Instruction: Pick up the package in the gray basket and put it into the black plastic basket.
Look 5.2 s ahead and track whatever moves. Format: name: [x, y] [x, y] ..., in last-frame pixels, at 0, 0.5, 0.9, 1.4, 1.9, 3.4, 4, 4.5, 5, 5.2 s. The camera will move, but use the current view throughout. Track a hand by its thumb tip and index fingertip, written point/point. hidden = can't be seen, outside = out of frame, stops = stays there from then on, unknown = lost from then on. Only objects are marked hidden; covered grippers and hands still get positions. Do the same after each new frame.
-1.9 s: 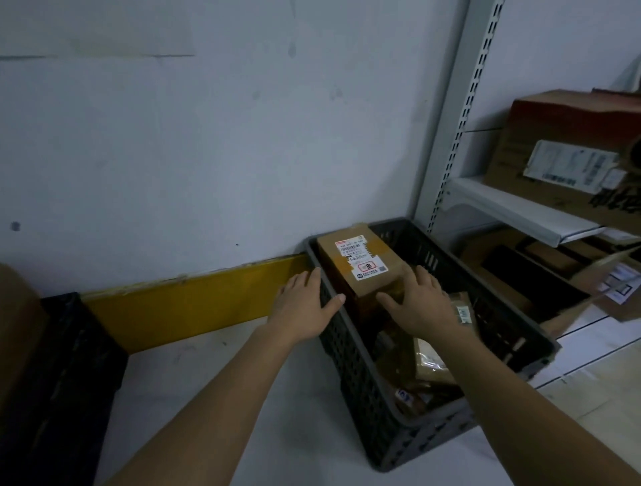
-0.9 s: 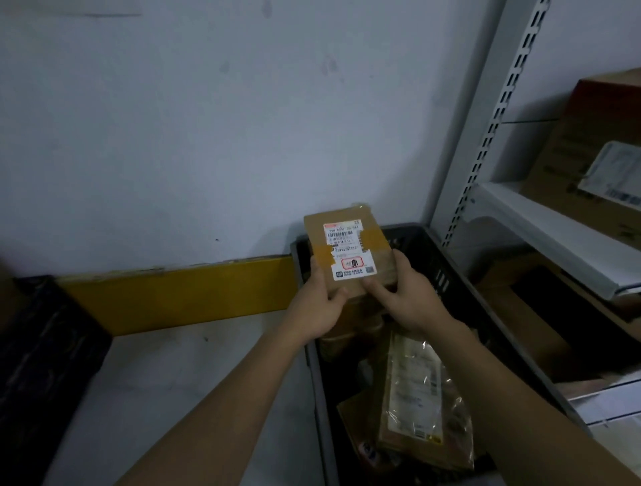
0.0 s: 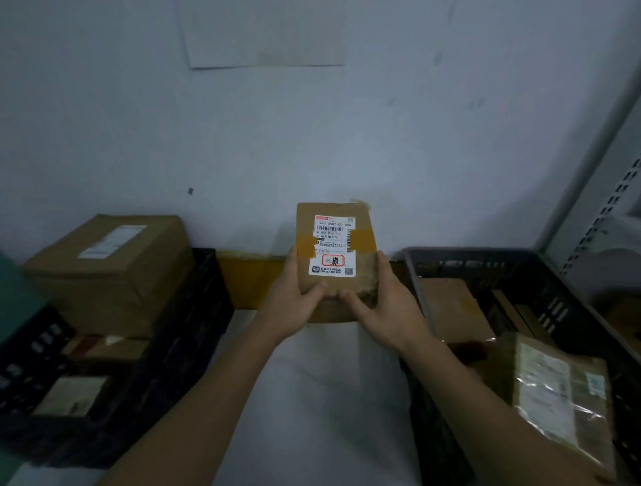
brown box with orange tape and red-stamped label: [335, 257] [191, 305] [78, 327] [11, 330] [46, 367] [43, 383] stops
left hand: [327, 284]/[312, 248] [184, 331]/[165, 285] [45, 337]/[37, 321] [7, 360]/outside [20, 375]/[12, 355] [93, 327]/[84, 297] [271, 315]/[256, 274] [419, 334]/[404, 287] [521, 389]/[495, 333] [533, 410]/[503, 352]
right hand: [337, 290]/[367, 249] [200, 341]/[255, 284] [129, 336]/[158, 285] [91, 305]/[88, 278] [107, 329]/[91, 322] [107, 346]/[133, 301] [289, 322]/[320, 282] [436, 337]/[473, 306] [534, 393]/[594, 365] [541, 402]/[594, 371]

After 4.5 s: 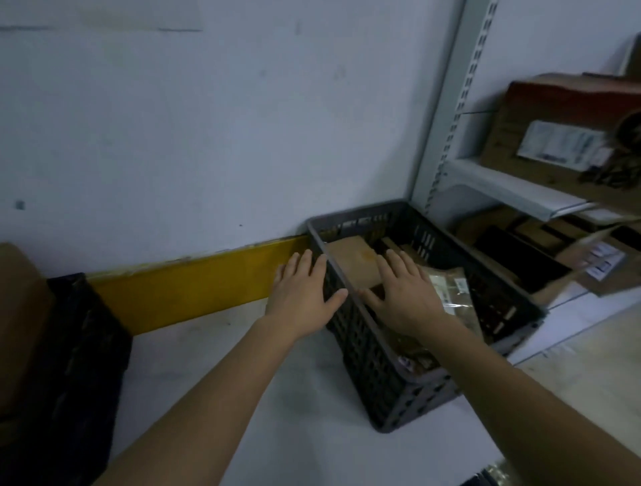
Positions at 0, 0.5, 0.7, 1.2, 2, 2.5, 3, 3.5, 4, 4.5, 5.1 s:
shiny tape-wrapped box with pale yellow label: [451, 301] [451, 301] [440, 304] [435, 275] [272, 264] [15, 398] outside outside outside outside outside
left hand: [346, 288]/[322, 252] [426, 305]/[399, 269] [435, 318]/[407, 283] [424, 283]/[412, 280] [247, 272]/[242, 265] outside outside outside outside outside [208, 331]/[184, 289]
right hand: [359, 286]/[380, 253] [433, 305]/[463, 272] [438, 310]/[463, 276] [450, 281]/[466, 246] [293, 271]/[298, 222] [46, 388]/[56, 337] outside outside outside outside [232, 352]/[261, 305]

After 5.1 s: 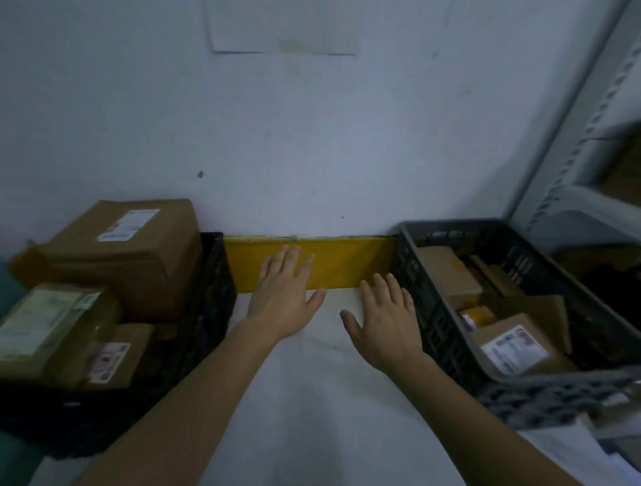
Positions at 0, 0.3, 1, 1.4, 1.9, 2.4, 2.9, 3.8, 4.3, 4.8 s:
flat brown box with red-stamped label and small sticker: [516, 350] [516, 350] [516, 350] [514, 351] [523, 333] [519, 248] [455, 235] [231, 271] [119, 297] [72, 244]
left hand: [325, 286]/[309, 251] [422, 297]/[405, 263] [507, 340]/[500, 301] [493, 354]/[474, 331] [500, 309]/[499, 303] [474, 252]/[440, 241] [416, 256]/[407, 245] [213, 300]/[185, 273] [98, 320]/[68, 295] [70, 263]/[48, 240]
right hand: [341, 308]/[364, 280] [449, 309]/[466, 289] [530, 335]/[552, 311] [519, 339]/[514, 305] [532, 324]/[526, 321] [532, 263]/[522, 254] [462, 269]/[468, 237] [257, 304]/[260, 259] [148, 342]/[157, 296] [99, 305]/[133, 245]

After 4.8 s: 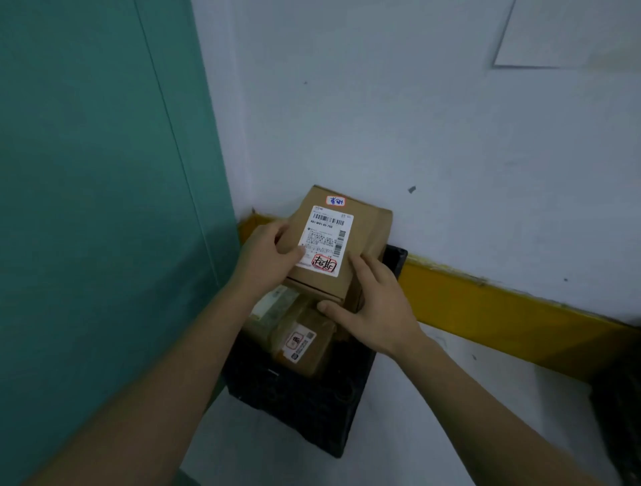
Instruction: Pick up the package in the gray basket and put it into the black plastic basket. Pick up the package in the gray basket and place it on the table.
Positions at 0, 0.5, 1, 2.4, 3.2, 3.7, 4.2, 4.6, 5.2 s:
flat brown box with red-stamped label and small sticker: [329, 243] [324, 210] [327, 204] [432, 224] stops
plain tan box with orange tape patch: outside outside outside outside outside outside outside outside [549, 364]
left hand: [304, 251]/[292, 225] [307, 223]/[294, 200] [307, 216]/[304, 211] outside outside outside outside outside [526, 395]/[502, 349]
right hand: [322, 301]/[354, 251] [323, 245]/[344, 226] [324, 239]/[344, 223] outside outside outside outside outside [559, 411]/[585, 375]

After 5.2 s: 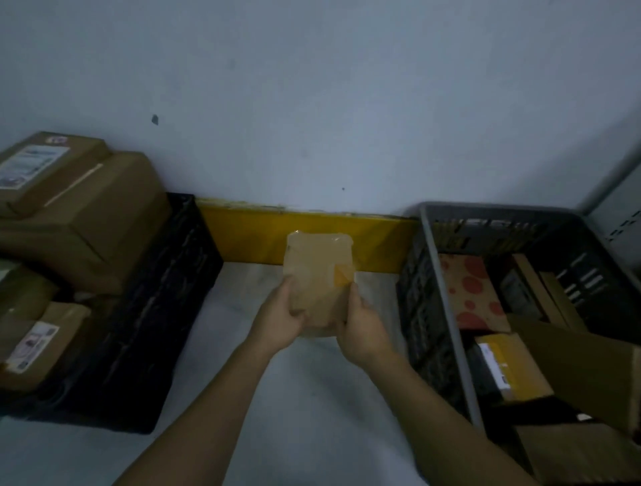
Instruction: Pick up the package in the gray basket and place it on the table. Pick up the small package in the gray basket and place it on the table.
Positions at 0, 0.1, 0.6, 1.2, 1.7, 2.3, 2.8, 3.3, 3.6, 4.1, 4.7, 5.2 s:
plain tan box with orange tape patch: [319, 281] [312, 289] [301, 320] stops
small box with yellow tape and blue-marked label: [511, 367] [511, 367] [511, 367] [498, 363] [489, 361] [518, 250] [353, 245] [259, 259] [194, 254] [34, 295] [53, 313] [51, 326]
left hand: [308, 314]/[291, 276] [302, 329]/[287, 291] [286, 350]/[276, 320] [399, 287]/[383, 253] [468, 309]/[449, 269] [445, 274]/[416, 243] [320, 246]/[324, 252] [246, 218]/[243, 218] [171, 243]/[161, 239] outside [25, 316]/[30, 288] [37, 300]/[37, 279]
right hand: [335, 318]/[357, 278] [327, 331]/[347, 294] [327, 359]/[334, 328] [443, 300]/[464, 269] [478, 388]/[509, 331] [525, 269]/[560, 204] [362, 268]/[418, 220] [287, 284]/[305, 286] [219, 279]/[235, 272] [26, 305]/[92, 259] [32, 330]/[107, 271] [28, 340]/[91, 285]

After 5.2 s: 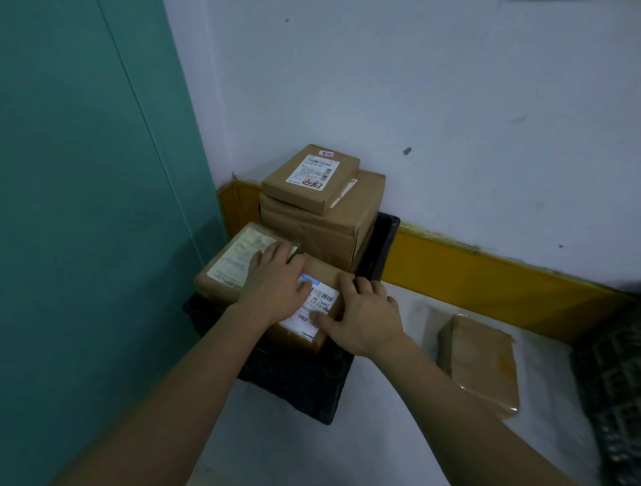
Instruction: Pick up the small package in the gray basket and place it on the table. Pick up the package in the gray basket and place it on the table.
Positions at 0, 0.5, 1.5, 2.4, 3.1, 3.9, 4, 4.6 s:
small box with yellow tape and blue-marked label: [311, 305] [297, 300] stops
flat brown box with plain white label: outside outside outside outside outside [440, 350] [419, 356] [403, 380]
left hand: [312, 281]/[305, 262] [406, 287]/[397, 251] outside outside outside [425, 329]/[420, 311] [404, 337]/[399, 320] [391, 370]/[382, 345]
right hand: [312, 314]/[342, 278] [420, 302]/[455, 267] outside outside outside [504, 396]/[510, 368] [492, 403]/[505, 374] [498, 416]/[512, 400]

